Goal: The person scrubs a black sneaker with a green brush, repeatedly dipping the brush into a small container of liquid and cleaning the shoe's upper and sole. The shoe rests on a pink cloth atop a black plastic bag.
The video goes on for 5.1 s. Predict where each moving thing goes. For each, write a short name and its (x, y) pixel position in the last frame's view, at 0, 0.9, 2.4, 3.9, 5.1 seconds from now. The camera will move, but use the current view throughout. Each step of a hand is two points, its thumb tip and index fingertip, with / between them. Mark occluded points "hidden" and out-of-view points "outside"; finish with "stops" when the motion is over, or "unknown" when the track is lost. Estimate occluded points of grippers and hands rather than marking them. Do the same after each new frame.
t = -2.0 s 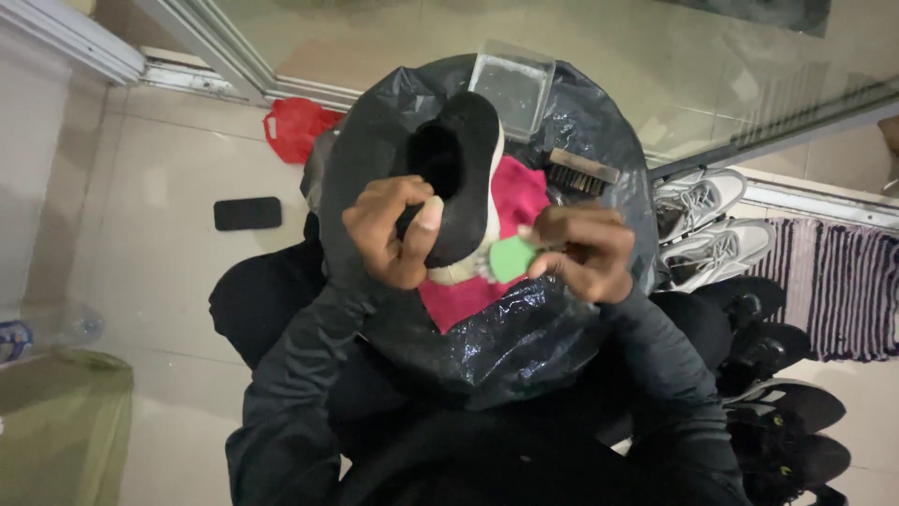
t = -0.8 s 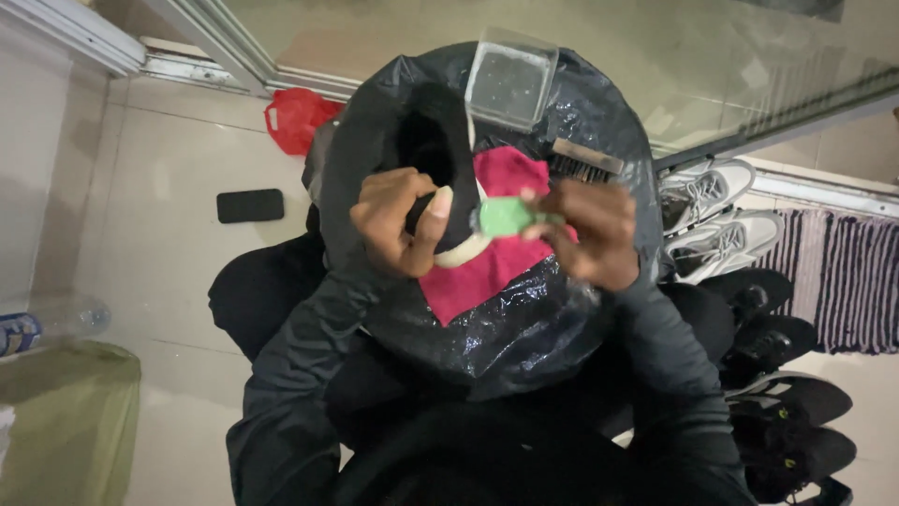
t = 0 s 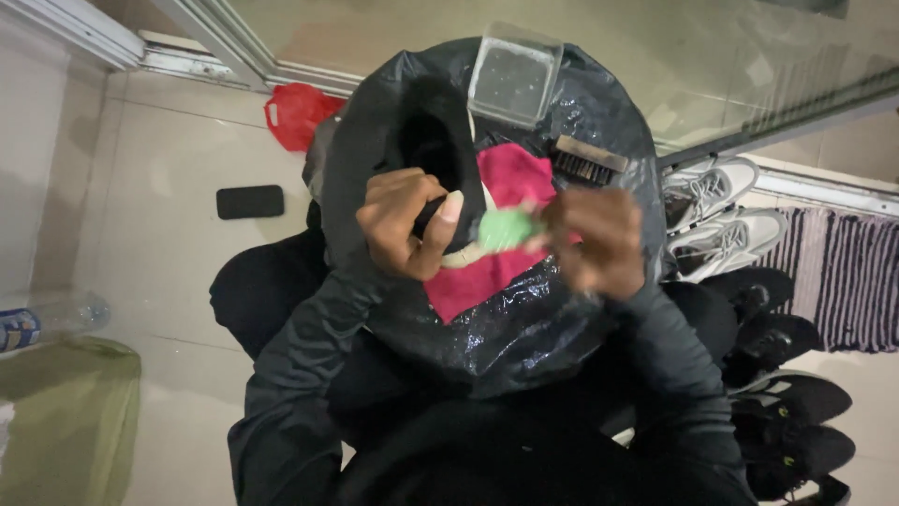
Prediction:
black sneaker with white sole: (440, 171) (464, 194) (429, 200) (426, 209) (428, 194)
green scrub brush: (508, 229) (511, 251) (525, 151) (521, 249) (512, 276)
left hand: (453, 200)/(447, 208) (446, 207)/(443, 200) (362, 223)/(358, 222) (446, 203)/(445, 214) (484, 222)/(480, 228)
right hand: (549, 248)/(552, 250) (523, 256)/(543, 262) (528, 170)/(530, 164) (528, 257)/(534, 239) (534, 274)/(549, 272)

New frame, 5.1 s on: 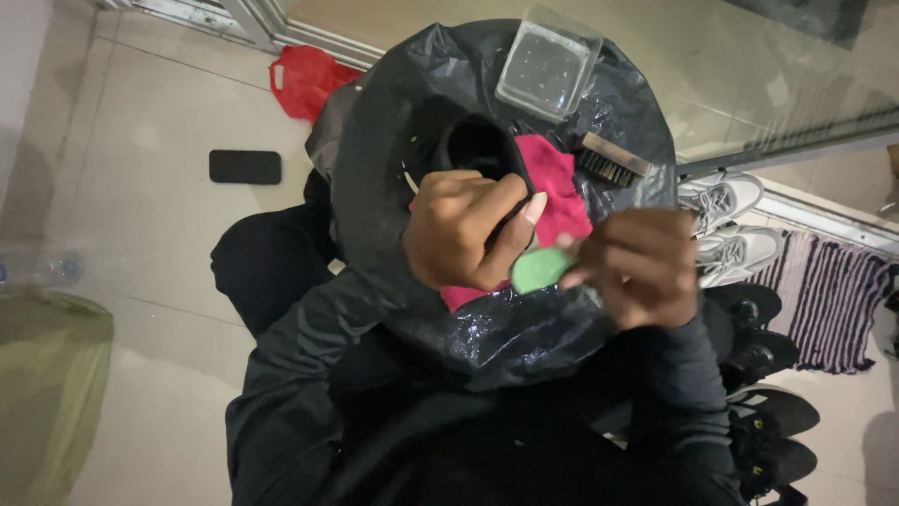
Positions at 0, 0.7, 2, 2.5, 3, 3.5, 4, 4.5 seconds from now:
black sneaker with white sole: (475, 176) (482, 170) (499, 186) (499, 185) (510, 200) (513, 200) (512, 208) (506, 196)
green scrub brush: (542, 268) (514, 290) (529, 295) (564, 261) (569, 241) (568, 228) (568, 268) (567, 239)
left hand: (534, 211)/(523, 216) (538, 212)/(524, 220) (505, 195)/(500, 213) (458, 206)/(495, 181) (475, 229)/(488, 219) (477, 239)/(492, 234) (461, 254)/(477, 254) (478, 260)/(486, 256)
right hand: (567, 269)/(580, 268) (543, 278)/(550, 285) (546, 291)/(550, 279) (585, 276)/(595, 265) (590, 251)/(591, 249) (591, 248)/(583, 229) (582, 279)/(588, 267) (580, 259)/(589, 242)

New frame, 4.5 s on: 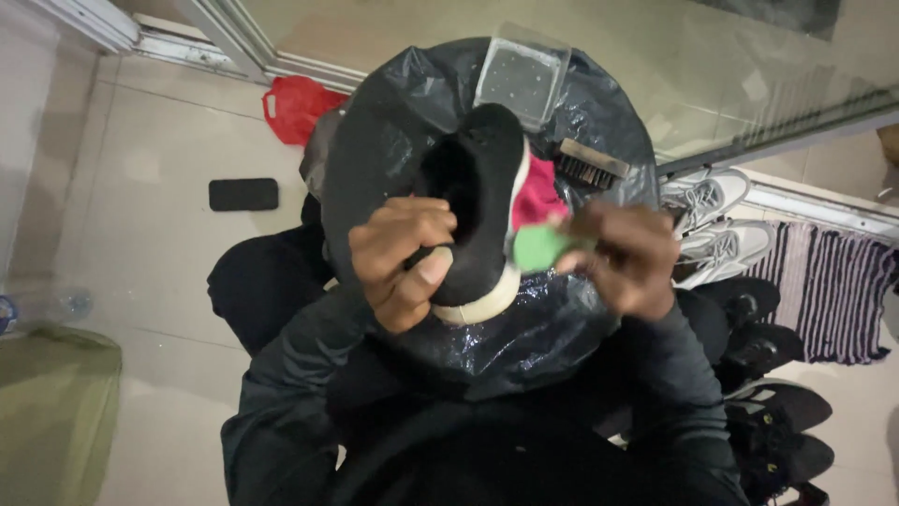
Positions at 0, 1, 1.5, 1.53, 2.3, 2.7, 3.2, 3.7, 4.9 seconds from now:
black sneaker with white sole: (473, 211) (457, 189) (442, 182) (438, 180) (455, 212) (465, 215) (448, 215) (459, 208) (456, 160)
green scrub brush: (539, 247) (534, 252) (518, 249) (530, 222) (518, 58) (510, 58) (501, 58) (495, 66) (537, 174)
left hand: (450, 273)/(461, 269) (472, 232)/(479, 224) (468, 207)/(474, 207) (465, 206)/(470, 203) (441, 173)/(455, 183) (453, 198)/(442, 182) (444, 193)/(436, 177) (447, 183)/(437, 165) (468, 122)/(454, 121)
right hand: (552, 266)/(562, 249) (555, 251)/(578, 260) (559, 257)/(549, 262) (565, 232)/(557, 233) (546, 73)/(543, 76) (544, 61)/(544, 60) (510, 12)/(521, 32) (518, 47)/(526, 56) (546, 189)/(553, 176)

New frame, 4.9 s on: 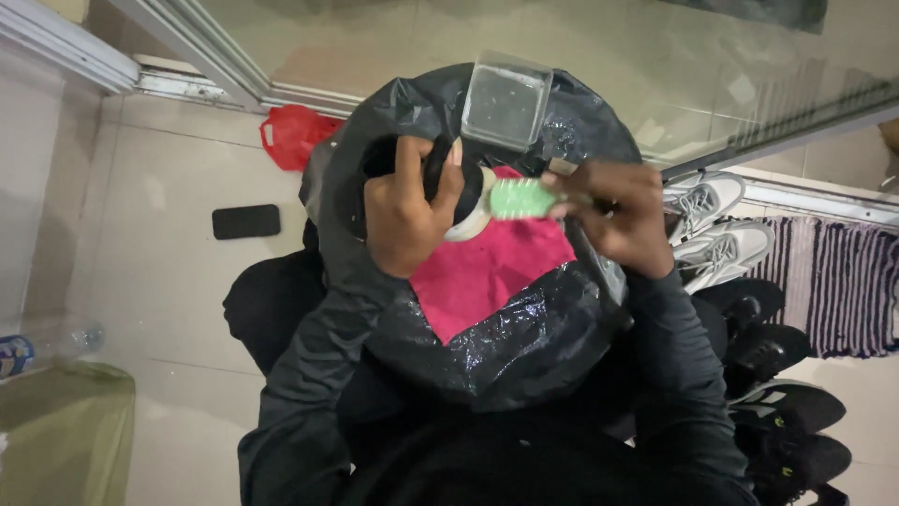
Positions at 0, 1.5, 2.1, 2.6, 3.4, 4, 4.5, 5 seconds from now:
black sneaker with white sole: (442, 190) (436, 194) (459, 207) (460, 209) (441, 203) (458, 214) (463, 228) (461, 217)
green scrub brush: (523, 200) (513, 206) (509, 250) (519, 234) (495, 247) (534, 219) (541, 230) (522, 261)
left hand: (451, 153)/(437, 152) (442, 160)/(429, 159) (447, 166)/(440, 173) (458, 170)/(446, 178) (411, 150)/(399, 156) (450, 176)/(434, 181) (471, 194)/(463, 193) (452, 183)/(447, 177)
right hand: (531, 214)/(538, 200) (560, 206)/(544, 210) (575, 280)/(561, 263) (569, 236)/(567, 252) (548, 264)/(527, 253) (584, 235)/(571, 237) (585, 234)/(575, 247) (561, 257)/(564, 259)

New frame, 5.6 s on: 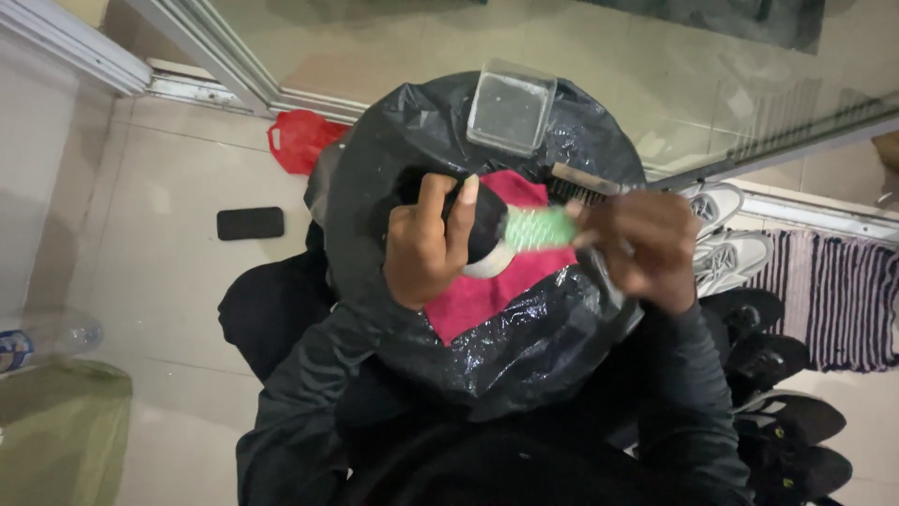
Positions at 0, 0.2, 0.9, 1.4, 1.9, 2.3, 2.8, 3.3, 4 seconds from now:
black sneaker with white sole: (469, 225) (474, 230) (479, 231) (488, 243) (491, 254) (486, 260) (485, 262) (479, 255) (479, 255)
green scrub brush: (539, 228) (542, 242) (538, 235) (541, 237) (549, 220) (548, 261) (555, 275) (545, 286) (550, 262)
left hand: (470, 190)/(462, 177) (481, 195)/(472, 189) (493, 201)/(486, 193) (509, 206)/(498, 217) (508, 208)/(495, 229) (490, 256)/(506, 236) (479, 264)/(494, 230) (494, 255)/(501, 234) (533, 273)/(507, 245)
right hand: (590, 244)/(582, 239) (570, 238)/(573, 240) (583, 239)/(586, 255) (582, 233)/(590, 255) (579, 218)/(590, 239) (573, 259)/(579, 259) (585, 273)/(598, 279) (590, 279)/(597, 291) (572, 259)/(600, 271)

